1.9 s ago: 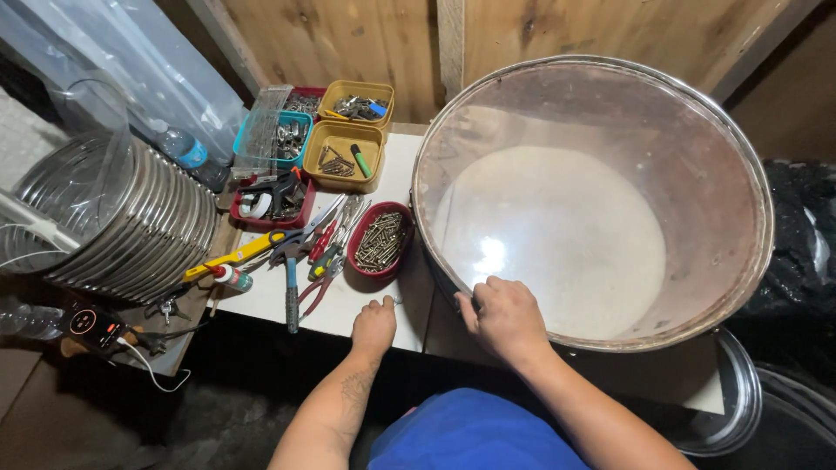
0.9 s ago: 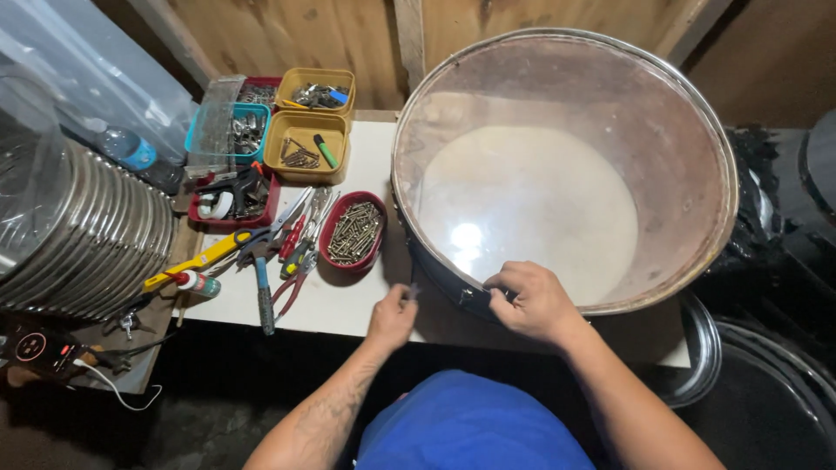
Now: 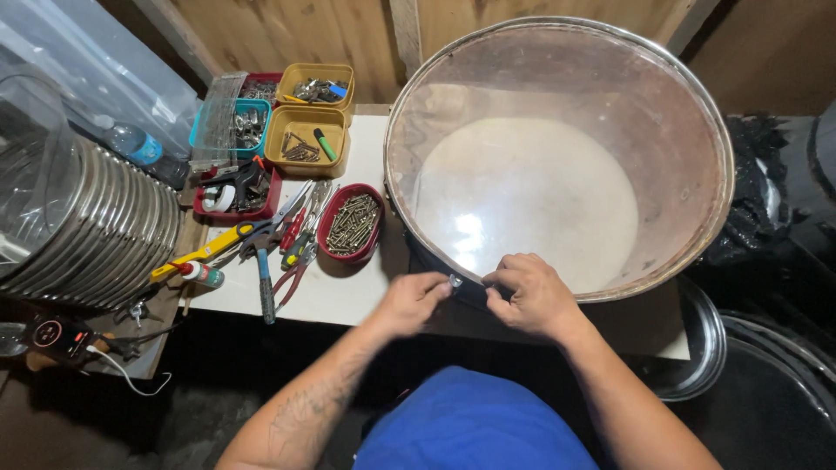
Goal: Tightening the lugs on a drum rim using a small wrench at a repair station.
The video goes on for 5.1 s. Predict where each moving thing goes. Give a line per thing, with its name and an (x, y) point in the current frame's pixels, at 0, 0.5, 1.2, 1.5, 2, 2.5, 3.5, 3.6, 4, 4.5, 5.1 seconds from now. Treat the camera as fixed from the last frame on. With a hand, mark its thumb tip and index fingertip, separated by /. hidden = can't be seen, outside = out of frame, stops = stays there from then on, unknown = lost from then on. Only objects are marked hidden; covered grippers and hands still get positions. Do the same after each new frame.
small silver wrench: (438, 290) (451, 326) (487, 314) (442, 295) (451, 321) (484, 314) (462, 317) (474, 315) (478, 298) (436, 279) (479, 312)
left hand: (449, 285)/(453, 285) (455, 297)/(456, 297) (469, 286)/(476, 291) (454, 290)/(457, 292) (454, 298)/(458, 295) (471, 286)/(473, 292) (462, 290)/(462, 291) (470, 287)/(467, 288) (472, 281)/(474, 287) (445, 292)/(447, 284) (467, 281)/(468, 285)

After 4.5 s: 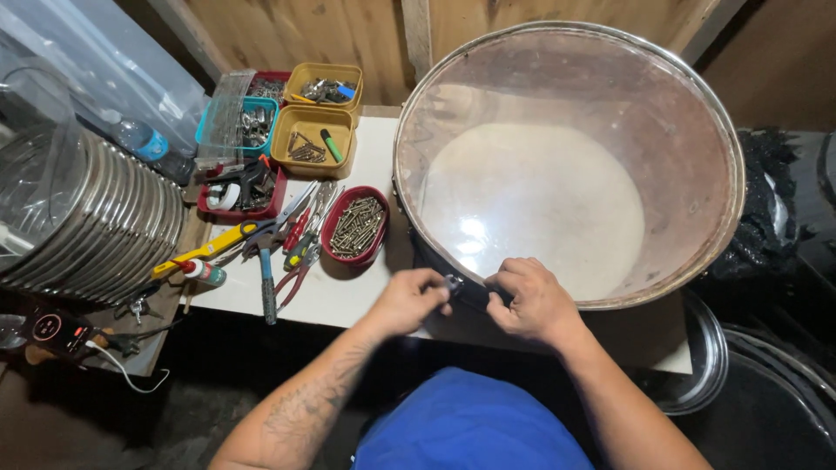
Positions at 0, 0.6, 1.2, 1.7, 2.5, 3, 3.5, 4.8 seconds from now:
small silver wrench: (440, 285) (483, 320) (444, 280) (481, 319) (444, 280) (485, 318) (446, 281) (482, 295)
left hand: (449, 299)/(451, 290) (471, 289)/(472, 292) (447, 281)/(448, 280) (472, 290)/(472, 294) (446, 282)/(444, 278) (474, 290)/(476, 294) (449, 282)/(453, 283) (472, 282)/(479, 289)

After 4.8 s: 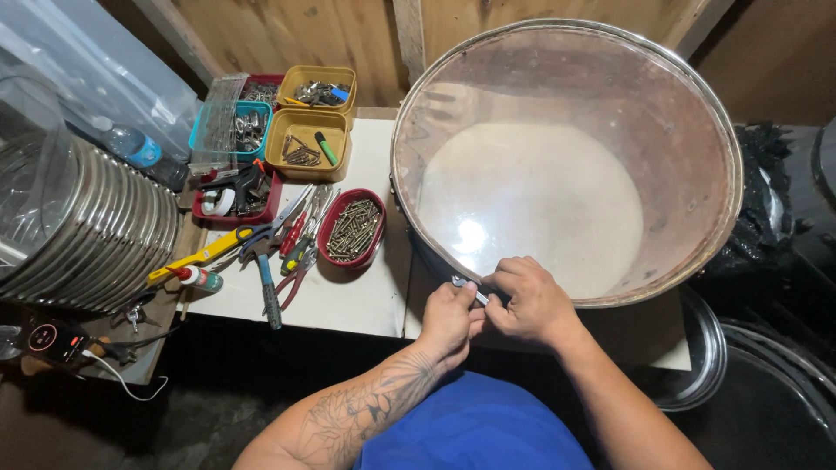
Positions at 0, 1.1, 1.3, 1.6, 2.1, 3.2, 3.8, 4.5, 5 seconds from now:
large drum with clear head: (567, 168) (566, 168) (567, 168) (567, 168) (567, 167) (572, 165) (597, 156) (624, 144) (624, 143)
small silver wrench: (479, 296) (441, 274) (441, 283) (469, 322) (479, 305) (474, 322) (449, 282) (445, 301) (483, 312)
left hand: (469, 284)/(477, 291) (437, 271)/(439, 266) (443, 288)/(445, 282) (465, 292)/(464, 292) (468, 283)/(474, 288) (465, 290)/(469, 295) (454, 284)/(454, 282) (446, 284)/(449, 287) (467, 282)/(471, 290)
right hand: (489, 298)/(486, 289) (488, 299)/(485, 286) (489, 298)/(485, 286) (489, 298)/(486, 287) (488, 298)/(486, 288) (516, 284)/(505, 271) (556, 290)/(551, 286) (561, 298)/(568, 296) (559, 298)/(562, 295)

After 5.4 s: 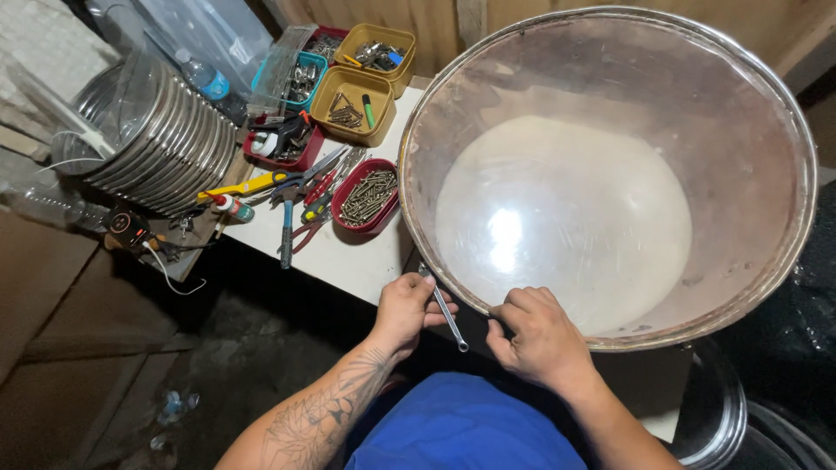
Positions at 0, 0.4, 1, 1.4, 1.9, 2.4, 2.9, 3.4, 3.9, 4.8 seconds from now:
large drum with clear head: (607, 180) (582, 184) (542, 188) (532, 187) (544, 192) (544, 196) (540, 192) (545, 194) (544, 197) (534, 210)
small silver wrench: (444, 308) (434, 308) (409, 308) (395, 265) (369, 267) (404, 296) (431, 288) (394, 288) (390, 249) (394, 280)
left hand: (432, 276)/(437, 289) (426, 276)/(432, 280) (420, 277)/(422, 280) (399, 265)/(402, 264) (368, 273)/(374, 268) (412, 270)/(417, 271) (424, 265)/(431, 273) (412, 265)/(422, 263) (391, 251)/(388, 250) (397, 284)/(389, 282)
right hand: (491, 321)/(497, 323) (483, 319)/(490, 319) (438, 302)/(446, 289) (432, 297)/(438, 284) (484, 324)/(488, 319) (486, 297)/(492, 311) (423, 288)/(430, 283) (425, 293)/(433, 285) (427, 297)/(432, 283) (426, 325)/(430, 313)

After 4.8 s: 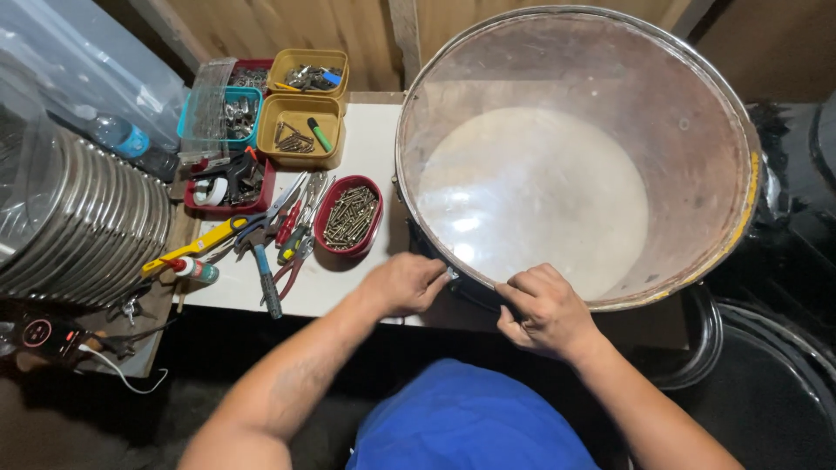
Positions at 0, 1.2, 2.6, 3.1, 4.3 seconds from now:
small silver wrench: (441, 277) (437, 269) (458, 312) (433, 267) (469, 308)
left hand: (447, 279)/(435, 281) (445, 275)/(431, 276) (453, 273)/(459, 282) (440, 268)/(433, 267) (458, 276)/(463, 276)

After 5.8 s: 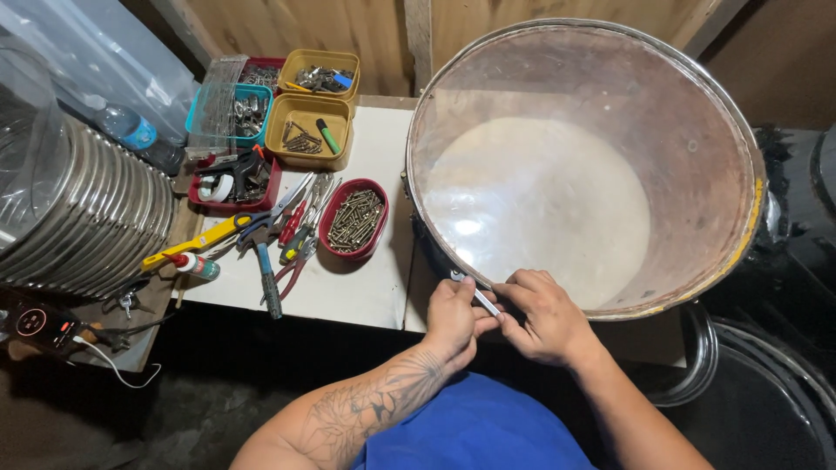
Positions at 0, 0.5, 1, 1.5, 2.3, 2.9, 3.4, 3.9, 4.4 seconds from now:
large drum with clear head: (585, 174) (587, 173) (587, 175) (589, 172) (597, 171) (600, 166) (605, 164) (604, 180) (610, 177)
small silver wrench: (485, 302) (439, 311) (441, 272) (467, 315) (442, 282) (403, 250) (393, 285) (398, 262) (408, 266)
left hand: (466, 277)/(474, 284) (453, 281)/(456, 288) (445, 276)/(435, 273) (460, 285)/(463, 288) (449, 283)/(453, 291) (411, 258)/(404, 253) (405, 284)/(398, 282) (407, 265)/(404, 244) (420, 264)/(406, 245)
right hand: (497, 316)/(493, 294) (495, 315)/(494, 291) (496, 314)/(496, 294) (494, 315)/(495, 292) (509, 316)/(497, 295) (550, 280)/(531, 271) (564, 308)/(560, 303) (515, 330)/(506, 314) (519, 336)/(510, 316)

